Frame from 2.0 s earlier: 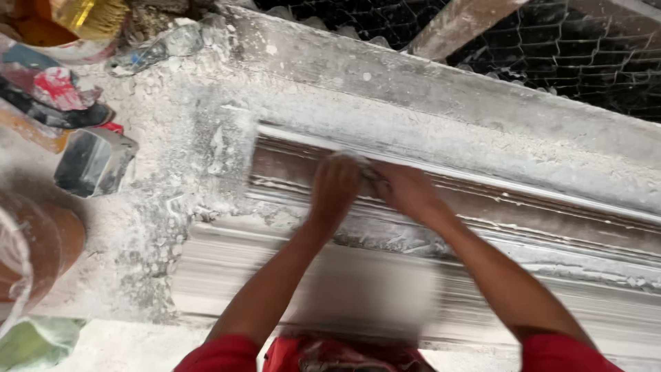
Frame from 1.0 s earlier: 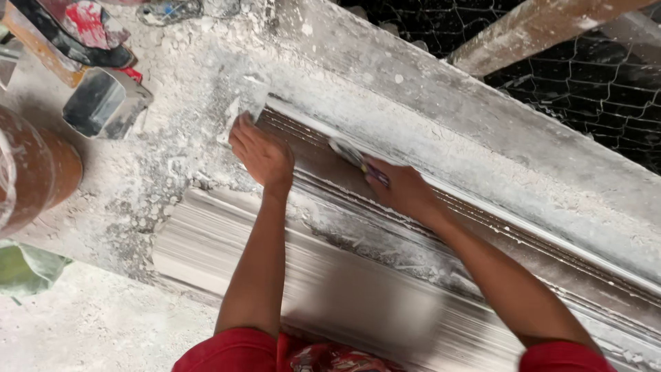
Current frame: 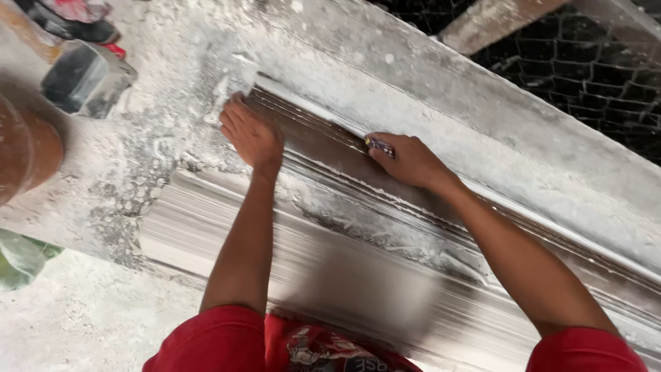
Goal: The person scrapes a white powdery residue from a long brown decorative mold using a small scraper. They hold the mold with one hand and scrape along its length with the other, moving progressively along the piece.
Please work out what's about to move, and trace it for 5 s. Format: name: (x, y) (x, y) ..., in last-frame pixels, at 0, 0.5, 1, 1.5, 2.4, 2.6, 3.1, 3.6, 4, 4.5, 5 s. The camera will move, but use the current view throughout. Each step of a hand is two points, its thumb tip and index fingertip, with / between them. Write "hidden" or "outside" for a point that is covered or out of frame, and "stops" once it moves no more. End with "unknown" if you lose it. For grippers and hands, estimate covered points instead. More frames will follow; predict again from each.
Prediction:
small metal scraper with purple and yellow handle: (373, 144) (415, 163) (384, 145) (348, 129) (330, 128) (352, 122) (348, 118) (392, 143) (278, 91) (282, 88) (276, 84)
left hand: (266, 109)/(238, 87) (253, 102)/(240, 88) (246, 95)/(225, 84) (260, 104)/(253, 88) (327, 143)/(322, 134) (330, 133)/(328, 128) (325, 112)/(331, 122) (364, 149)/(364, 152) (251, 87)/(262, 92) (243, 88)/(250, 92) (273, 102)/(257, 105)
right hand: (375, 155)/(372, 144) (416, 170)/(411, 156) (371, 150)/(368, 137) (348, 139)/(350, 126) (440, 190)/(469, 186) (469, 185)/(498, 199) (477, 206)/(500, 217) (480, 208)/(504, 221) (473, 209)/(496, 219) (476, 206)/(499, 215) (478, 200)/(501, 204)

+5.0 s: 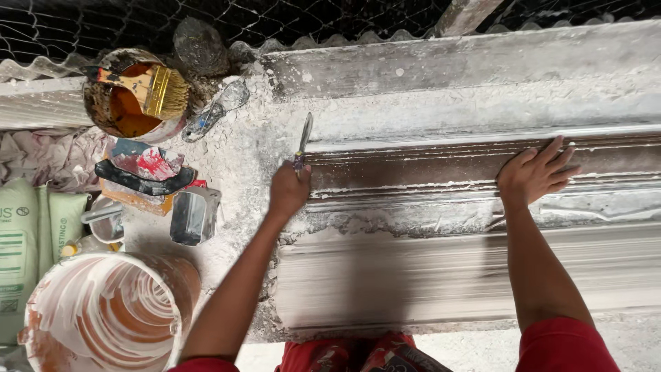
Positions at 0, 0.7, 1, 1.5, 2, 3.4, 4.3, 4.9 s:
small metal scraper with purple and yellow handle: (303, 143) (326, 116) (284, 129) (311, 154) (324, 149) (341, 128) (381, 136) (373, 109)
long brown decorative mold: (483, 165) (537, 157) (524, 132) (494, 118) (497, 123) (514, 126) (528, 126) (556, 120)
left hand: (307, 158)/(295, 166) (323, 154)/(311, 157) (308, 134)/(311, 145) (323, 156)/(312, 150) (348, 139)/(353, 147) (365, 109)/(347, 97) (410, 110)/(403, 111) (385, 126)/(363, 110)
right hand: (537, 143)/(564, 134) (531, 176)/(518, 166) (497, 117)/(496, 113) (452, 93)/(454, 90) (436, 153)/(426, 159) (455, 134)/(447, 156) (448, 140)/(441, 151) (440, 141)/(427, 149)

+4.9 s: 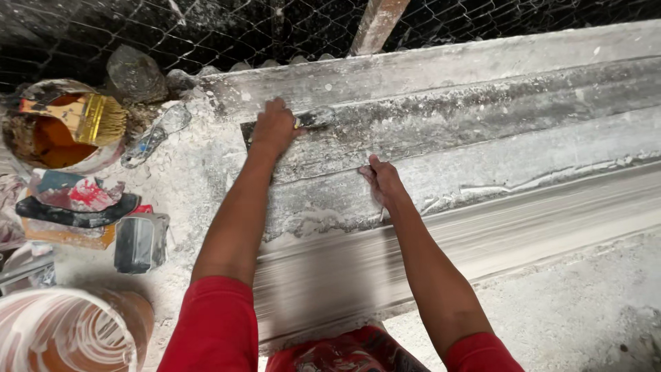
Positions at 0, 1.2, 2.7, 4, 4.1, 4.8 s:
small metal scraper with purple and yellow handle: (308, 122) (331, 224) (244, 163) (231, 169) (232, 169) (239, 167)
long brown decorative mold: (452, 119) (440, 168) (429, 154) (405, 164) stops
left hand: (320, 135)/(299, 123) (298, 212)/(296, 209) (262, 182)/(247, 191) (216, 181)/(215, 173) (218, 179)/(217, 173) (217, 180)/(223, 167)
right hand: (368, 144)/(359, 153) (549, 158)/(528, 149) (408, 163)/(420, 154) (331, 188)/(378, 157) stops

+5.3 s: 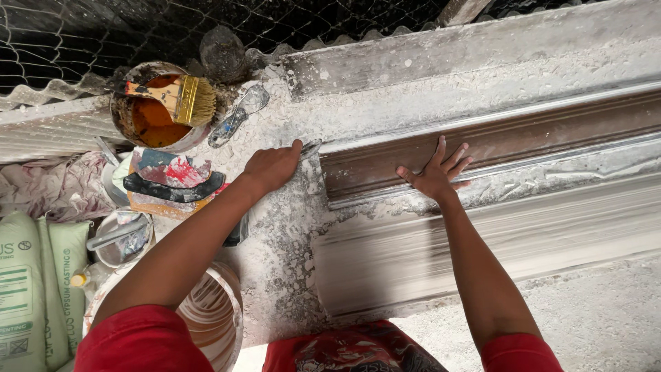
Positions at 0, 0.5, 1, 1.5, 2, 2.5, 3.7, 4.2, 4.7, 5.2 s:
small metal scraper with purple and yellow handle: (307, 150) (304, 149) (313, 148) (304, 146) (313, 149) (315, 139) (316, 147) (324, 147) (326, 149) (317, 146)
left hand: (286, 161)/(291, 149) (285, 159)/(291, 146) (296, 157)/(301, 149) (302, 158)/(299, 154) (300, 152)/(302, 149) (313, 153)/(307, 149) (284, 157)/(306, 147) (307, 156)/(317, 145) (308, 157)/(315, 154) (314, 144)/(311, 141)
right hand: (394, 170)/(445, 138) (395, 170)/(444, 139) (394, 173)/(441, 143) (391, 174)/(439, 143) (393, 173)/(443, 143) (390, 173)/(438, 142) (392, 178)/(441, 147) (396, 174)/(444, 141) (390, 180)/(438, 149) (391, 173)/(437, 143)

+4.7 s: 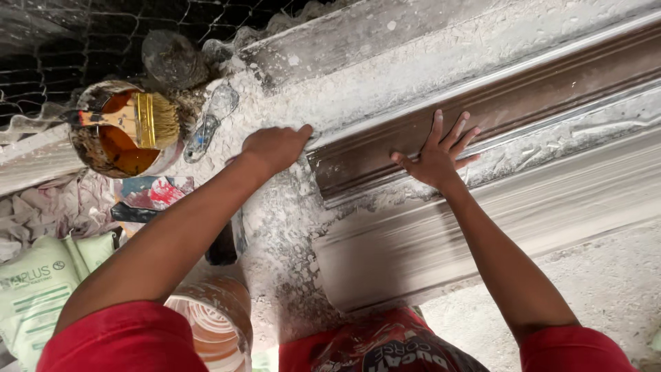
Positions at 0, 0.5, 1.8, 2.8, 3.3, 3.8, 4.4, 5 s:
small metal scraper with purple and yellow handle: (313, 135) (302, 134) (318, 151) (302, 153) (296, 161) (302, 152) (319, 146) (344, 141)
left hand: (294, 149)/(302, 142) (298, 132)/(295, 129) (278, 177)/(290, 154) (274, 173)/(287, 152) (282, 171)/(290, 154) (282, 168)/(291, 148) (290, 167)/(297, 149) (302, 159)/(312, 149)
right hand: (390, 156)/(441, 112) (390, 149)/(440, 105) (391, 147)/(444, 97) (392, 146)/(451, 101) (393, 145)/(438, 110) (392, 144)/(451, 95) (397, 148)/(454, 100) (396, 155)/(450, 112)

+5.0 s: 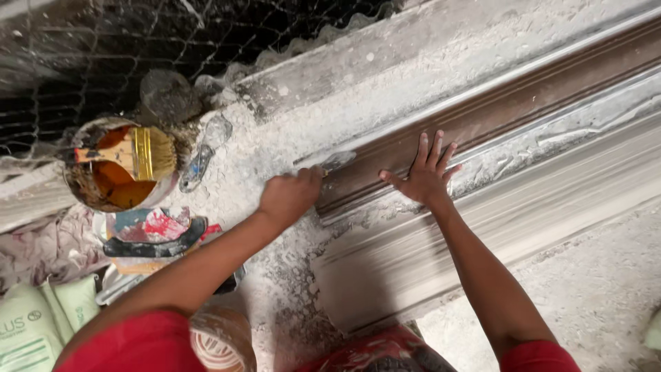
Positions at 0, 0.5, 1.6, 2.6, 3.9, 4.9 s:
small metal scraper with purple and yellow handle: (332, 164) (324, 165) (354, 156) (300, 155) (287, 162) (286, 166)
left hand: (293, 184)/(301, 173) (303, 176)/(305, 168) (336, 182)/(334, 173) (290, 169)/(302, 158) (279, 182)/(289, 176) (272, 190)/(282, 178)

